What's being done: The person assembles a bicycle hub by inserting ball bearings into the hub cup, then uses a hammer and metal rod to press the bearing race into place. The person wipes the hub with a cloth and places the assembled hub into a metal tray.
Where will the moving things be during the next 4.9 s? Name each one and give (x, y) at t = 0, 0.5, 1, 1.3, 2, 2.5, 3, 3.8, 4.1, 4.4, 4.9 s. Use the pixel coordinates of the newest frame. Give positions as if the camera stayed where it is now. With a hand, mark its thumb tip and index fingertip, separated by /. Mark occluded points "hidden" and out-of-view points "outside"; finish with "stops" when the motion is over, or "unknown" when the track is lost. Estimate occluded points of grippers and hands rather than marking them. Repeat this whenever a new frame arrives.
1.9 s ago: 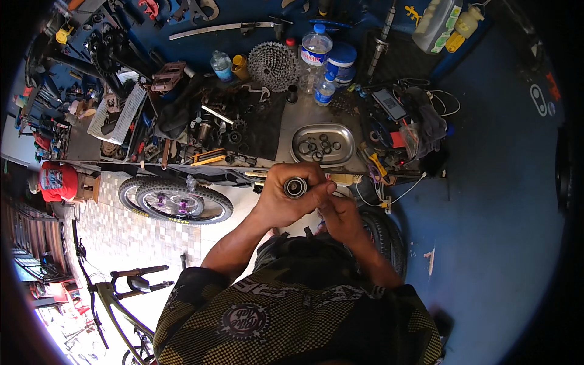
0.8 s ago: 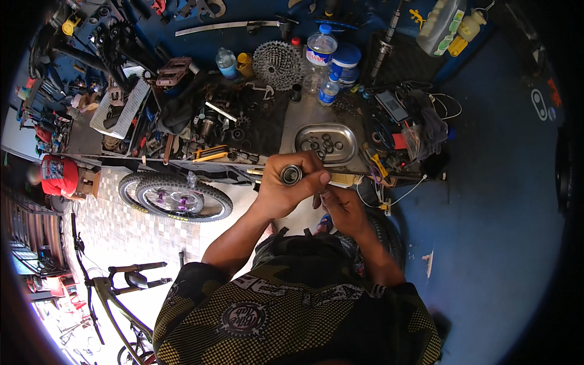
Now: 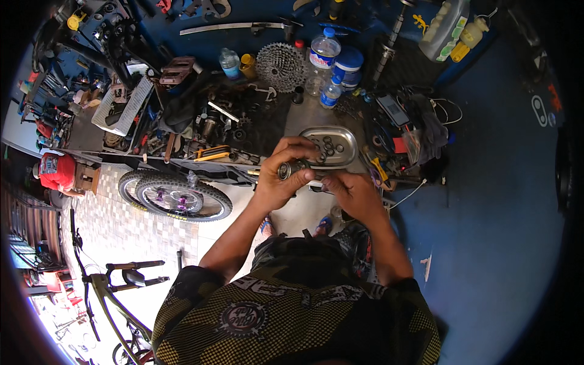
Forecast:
small cylindrical freehub body: (287, 171) (264, 172) (244, 174) (243, 173) hidden hidden hidden hidden hidden hidden hidden
long steel rod: (316, 182) (354, 157) (347, 158) (350, 167) (310, 149) (186, 165) (164, 236) (235, 152) (325, 127) (345, 130) (346, 124)
black-handled hammer with blue face: hidden hidden hidden hidden hidden hidden (82, 30) (201, 57) (419, 113) (453, 124) (493, 115)
left hand: (317, 172)/(317, 159) (301, 185)/(298, 169) (270, 169)/(240, 153) (269, 170)/(238, 153) (254, 163)/(249, 160) (189, 185)/(191, 185) (169, 241)/(180, 244) (221, 153)/(221, 158) (312, 135)/(308, 143) (330, 142)/(328, 145) (327, 133)/(324, 136)
right hand: (324, 180)/(328, 183) (315, 175)/(313, 166) (294, 178)/(295, 165) (290, 186)/(297, 176) (249, 182)/(250, 167) (159, 204)/(153, 184) (82, 53)/(94, 37) (224, 86)/(202, 28) (423, 147)/(435, 102) (453, 155)/(469, 115) (491, 151)/(505, 123)

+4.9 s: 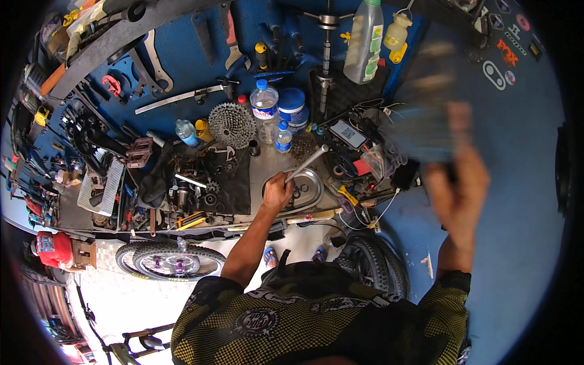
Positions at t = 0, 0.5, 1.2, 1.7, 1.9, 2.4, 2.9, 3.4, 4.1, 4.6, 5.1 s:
small cylindrical freehub body: hidden hidden (275, 193) (282, 187) (283, 185) (280, 185) hidden hidden hidden hidden hidden
long steel rod: (307, 163) (313, 155) (378, 171) (384, 192) (370, 187) (343, 189) (318, 165) (311, 164) (326, 179) (327, 162) (337, 167)
black-handled hammer with blue face: (431, 123) (409, 144) (462, 136) (480, 148) (447, 136) (398, 135) (372, 149) (367, 164) (385, 176) (496, 173) (412, 176)
left hand: (291, 177)/(289, 180) (295, 168)/(291, 172) (301, 200)/(274, 170) (309, 194)/(282, 165) (310, 190)/(285, 166) (300, 184)/(285, 172) (285, 166)/(282, 167) (287, 170)/(288, 166) (296, 170)/(296, 167) (293, 171)/(294, 165) (301, 168)/(299, 167)
right hand: (438, 161)/(445, 128) (384, 174)/(404, 126) (429, 150)/(443, 126) (444, 165)/(455, 138) (407, 163)/(421, 133) (353, 172)/(365, 141) (347, 186)/(372, 142) (375, 194)/(389, 156) (386, 197)/(397, 166) (462, 192)/(482, 171) (403, 200)/(417, 175)

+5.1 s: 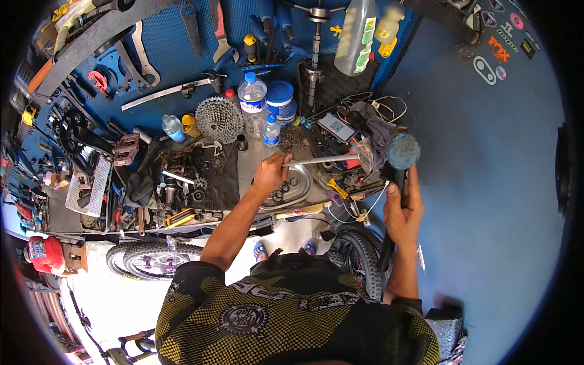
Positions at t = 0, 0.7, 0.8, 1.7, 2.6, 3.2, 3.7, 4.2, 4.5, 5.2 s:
small cylindrical freehub body: hidden hidden hidden hidden (269, 169) (267, 161) (270, 160) (244, 153) (254, 154) (243, 163)
long steel rod: (322, 160) (321, 161) (334, 149) (309, 141) (372, 175) (351, 182) (339, 177) (347, 175) (354, 179) (355, 181)
black-handled hammer with blue face: (401, 166) (374, 174) (389, 172) (397, 157) (402, 151) (387, 158) (368, 154) (385, 156) (389, 159) (391, 160)
left hand: (286, 162)/(285, 160) (297, 160)/(294, 161) (298, 156)/(295, 157) (288, 158)/(287, 158) (272, 173)/(273, 158) (256, 150)/(269, 152) (260, 150)/(268, 149) (235, 147)/(248, 144) (244, 146)/(254, 144) (235, 155)/(251, 159)
right hand: (392, 190)/(405, 165) (374, 203)/(384, 171) (389, 203)/(404, 170) (371, 179)/(389, 152) (382, 163)/(389, 150) (367, 170)/(372, 155) (350, 165)/(355, 149) (366, 169)/(370, 154) (371, 171)/(374, 156) (371, 173)/(376, 158)

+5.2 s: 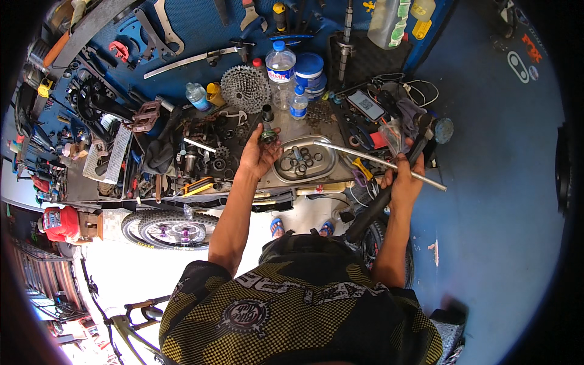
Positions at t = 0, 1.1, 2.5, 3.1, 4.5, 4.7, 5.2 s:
small cylindrical freehub body: (268, 134) (289, 155) hidden hidden hidden hidden hidden
long steel rod: (383, 162) (391, 168) (333, 167) (316, 123) (351, 141) (353, 154) (356, 156)
black-handled hammer with blue face: (422, 144) (435, 132) (315, 121) (383, 120) (390, 128) (375, 123) (401, 131)
left hand: (260, 125)/(277, 131) (304, 159)/(301, 139) (302, 153)/(309, 146) (298, 139)/(299, 133) (320, 134)/(317, 133) (326, 138)/(316, 143) (298, 149)/(290, 142)
right hand: (400, 155)/(406, 140) (407, 155)/(414, 126) (319, 168)/(333, 121) (395, 159)/(409, 109) (357, 158)/(387, 127) (350, 152)/(375, 124) (383, 149)/(397, 130)

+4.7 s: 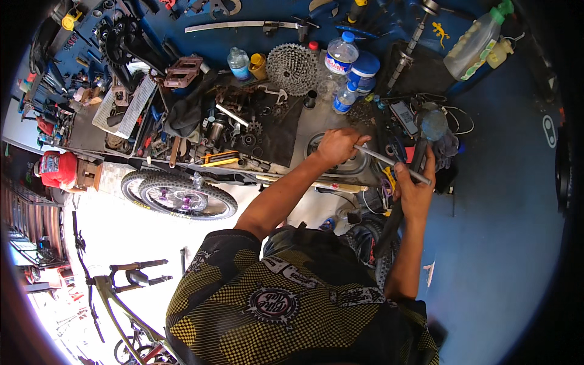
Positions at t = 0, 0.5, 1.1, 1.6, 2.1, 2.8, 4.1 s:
small cylindrical freehub body: hidden hidden hidden hidden hidden (311, 125) (244, 152)
long steel rod: (392, 163) (397, 167) (425, 178) (424, 181) (422, 182) (417, 182) (388, 173)
black-handled hammer with blue face: (424, 141) (443, 155) (463, 177) (463, 179) (460, 178) (459, 176) (433, 160)
left hand: (367, 140)/(354, 142) (335, 143)/(329, 135) (255, 137)/(250, 133) (253, 140)/(252, 139) (311, 145)/(310, 140) (307, 113)/(318, 111) (250, 154)/(244, 143)
right hand: (397, 163)/(422, 142) (425, 168)/(438, 153) (448, 184)/(460, 173) (446, 186)/(460, 176) (444, 186)/(458, 177) (440, 187)/(454, 175) (414, 174)/(431, 157)

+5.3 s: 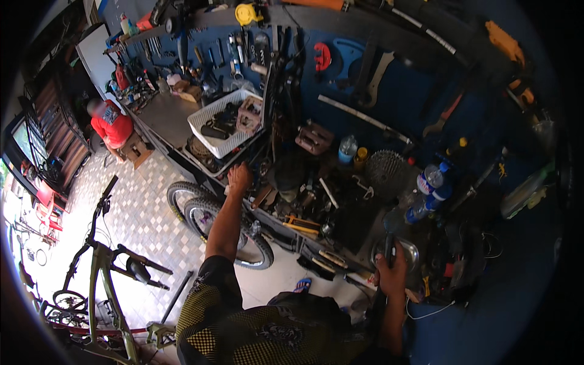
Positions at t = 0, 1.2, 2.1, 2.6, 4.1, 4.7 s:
black-handled hammer with blue face: (391, 242) (212, 40) (219, 31) (218, 28) hidden hidden
left hand: (249, 168)/(245, 166) (228, 83)/(218, 92) (244, 56)/(235, 61) (236, 56)/(222, 53) (227, 133)/(229, 146) (292, 180)/(291, 174)
right hand: (379, 257)/(393, 238) (409, 196)/(424, 177) (426, 232)/(434, 218) (415, 230)/(423, 214) (383, 255)/(394, 241) (470, 277)/(475, 279)

